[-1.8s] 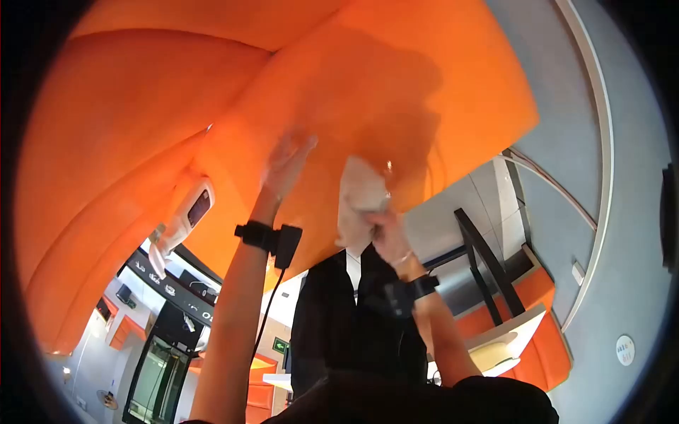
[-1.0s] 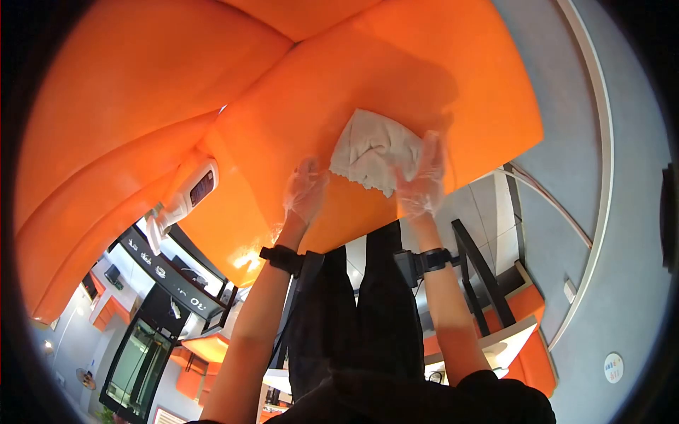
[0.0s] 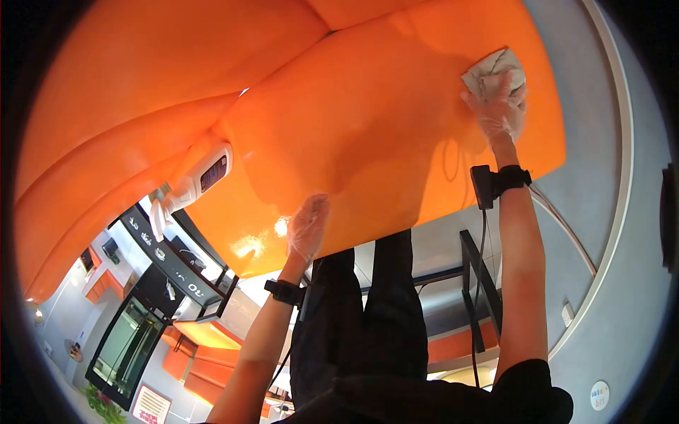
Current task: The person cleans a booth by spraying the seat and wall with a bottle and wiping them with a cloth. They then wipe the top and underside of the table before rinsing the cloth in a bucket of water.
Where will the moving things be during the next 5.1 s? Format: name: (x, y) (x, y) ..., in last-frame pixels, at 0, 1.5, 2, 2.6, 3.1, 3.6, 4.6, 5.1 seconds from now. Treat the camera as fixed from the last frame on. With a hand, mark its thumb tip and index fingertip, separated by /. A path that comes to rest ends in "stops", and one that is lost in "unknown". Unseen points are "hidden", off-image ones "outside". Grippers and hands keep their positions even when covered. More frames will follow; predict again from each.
light grey cleaning cloth: (495, 83) (543, 151) (307, 254) (412, 135) (226, 306) (90, 385) hidden (51, 304)
left hand: (325, 205)/(325, 198) (325, 190)/(326, 180) (276, 194)/(279, 185) (223, 256)/(224, 247) (225, 312)/(206, 272) (90, 387)/(66, 346) unknown
right hand: (472, 90)/(511, 73) (534, 161)/(546, 148) (310, 264)/(304, 253) (405, 153)/(417, 136) (232, 313)/(222, 280) (114, 406)/(73, 378) unknown

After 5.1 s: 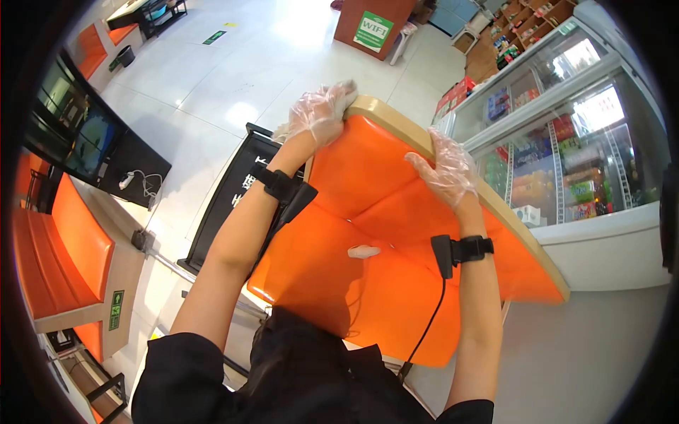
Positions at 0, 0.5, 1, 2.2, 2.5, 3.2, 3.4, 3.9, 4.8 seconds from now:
light grey cleaning cloth: (327, 106) (324, 102) (312, 108) (502, 194) (495, 188) (510, 209) (530, 232) (512, 221) (534, 261)
left hand: (340, 112)/(346, 89) (331, 120)/(347, 95) (317, 117)/(327, 95) (505, 162)/(498, 142) (418, 110)/(399, 112) (408, 105)/(390, 115) (415, 105)/(394, 110) (485, 169)/(473, 159) (529, 222)/(517, 215)
right hand: (410, 156)/(433, 132) (392, 142)/(417, 129) (394, 139)/(415, 130) (513, 201)/(517, 180) (489, 201)/(504, 177) (509, 223)/(520, 204) (525, 245)/(542, 228) (515, 233)/(522, 217) (540, 269)/(542, 258)

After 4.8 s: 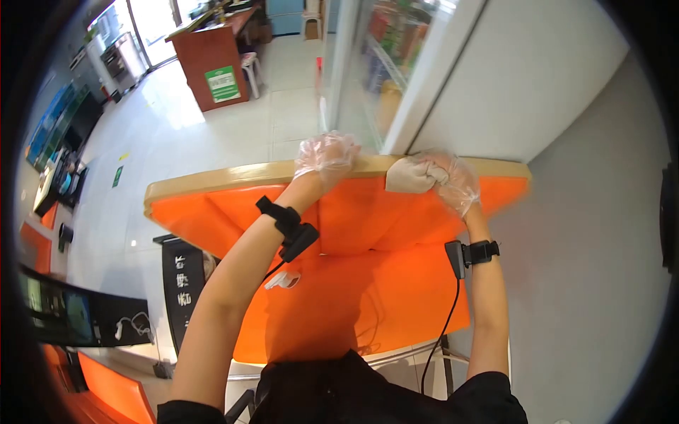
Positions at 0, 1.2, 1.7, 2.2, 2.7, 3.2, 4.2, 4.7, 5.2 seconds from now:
light grey cleaning cloth: (414, 175) (517, 171) (442, 173) (477, 170) (426, 229) (466, 207) (544, 70) (494, 138) (569, 81)
left hand: (357, 146)/(348, 150) (367, 155)/(348, 166) (369, 153)/(349, 164) (370, 153)/(350, 163) (417, 238)/(425, 183) (455, 226)/(481, 179) (536, 81)/(565, 84) (487, 153)/(506, 154) (567, 96)/(579, 99)
right hand: (432, 177)/(421, 164) (525, 179)/(527, 166) (461, 179)/(455, 164) (487, 176)/(489, 172) (430, 239)/(432, 222) (511, 236)/(478, 199) (538, 227)/(527, 216) (532, 221)/(523, 212) (528, 223)/(521, 213)

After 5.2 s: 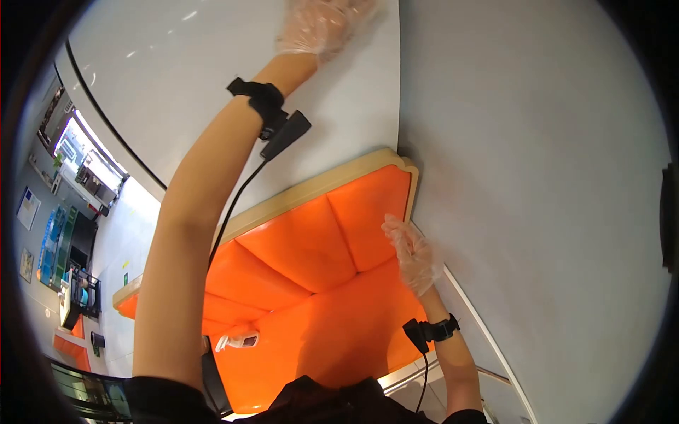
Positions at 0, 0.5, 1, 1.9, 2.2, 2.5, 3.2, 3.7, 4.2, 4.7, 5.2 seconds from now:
light grey cleaning cloth: (334, 15) (336, 144) (206, 126) (344, 228) (325, 221) (263, 213) (341, 191) (386, 163) (287, 192) (400, 175) (361, 179)
left hand: (349, 34)/(373, 19) (355, 156)/(358, 142) (204, 143)/(218, 117) (342, 261)/(340, 224) (269, 225)/(271, 219) (223, 225)/(225, 226) (234, 223)/(236, 223) (260, 208)/(260, 205) stops
right hand: (395, 232)/(389, 221) (407, 247)/(401, 240) (400, 249)/(396, 240) (333, 245)/(360, 216) (319, 225)/(333, 194) (257, 227)/(236, 225) (340, 198)/(322, 178) (378, 173)/(382, 155) (292, 207)/(267, 198) (400, 187)/(397, 174) (358, 190)/(344, 171)

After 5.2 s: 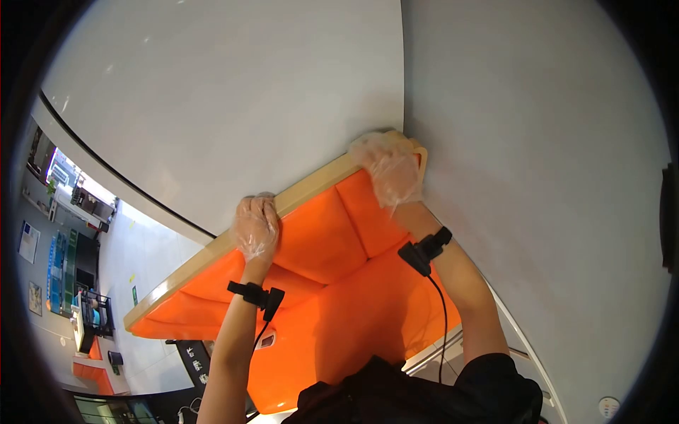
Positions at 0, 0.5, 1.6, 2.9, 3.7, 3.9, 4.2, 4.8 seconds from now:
light grey cleaning cloth: (380, 159) (419, 155) (425, 179) (423, 151) (415, 145) (412, 137) (337, 190) (358, 178)
left hand: (266, 204)/(268, 201) (266, 203)/(267, 201) (266, 204)/(266, 201) (266, 204)/(266, 198) (267, 202)/(267, 198) (269, 203)/(266, 196) (267, 205)/(265, 199) (245, 339)/(244, 337)
right hand: (378, 172)/(360, 151) (413, 146)/(403, 126) (424, 178)/(434, 160) (410, 132)/(411, 129) (409, 131)/(404, 124) (409, 131)/(404, 116) (333, 205)/(329, 187) (347, 178)/(348, 173)

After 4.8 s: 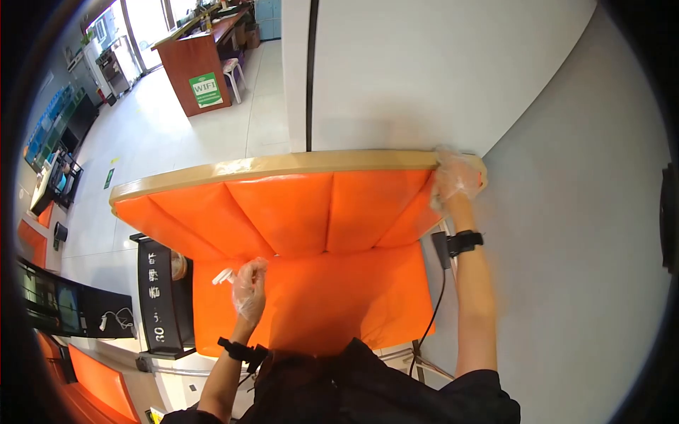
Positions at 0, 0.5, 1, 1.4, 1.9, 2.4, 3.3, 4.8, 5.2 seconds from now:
light grey cleaning cloth: (451, 178) (275, 214) (192, 205) (206, 181) (175, 192) (119, 201) (148, 213) (148, 184) (152, 182)
left hand: (261, 270)/(262, 267) (257, 240)/(236, 206) (203, 211)/(182, 176) (216, 181)/(216, 171) (181, 202)/(191, 173) (124, 210)/(119, 186) (155, 224)/(144, 197) (149, 189)/(152, 172) (154, 185)/(158, 172)
right hand: (444, 173)/(444, 170) (270, 197)/(264, 174) (282, 187)/(296, 164) (321, 188)/(351, 151) (327, 183)/(348, 151) (198, 168)/(197, 158) (181, 167)/(199, 173) (264, 180)/(267, 156) (254, 239)/(246, 220)

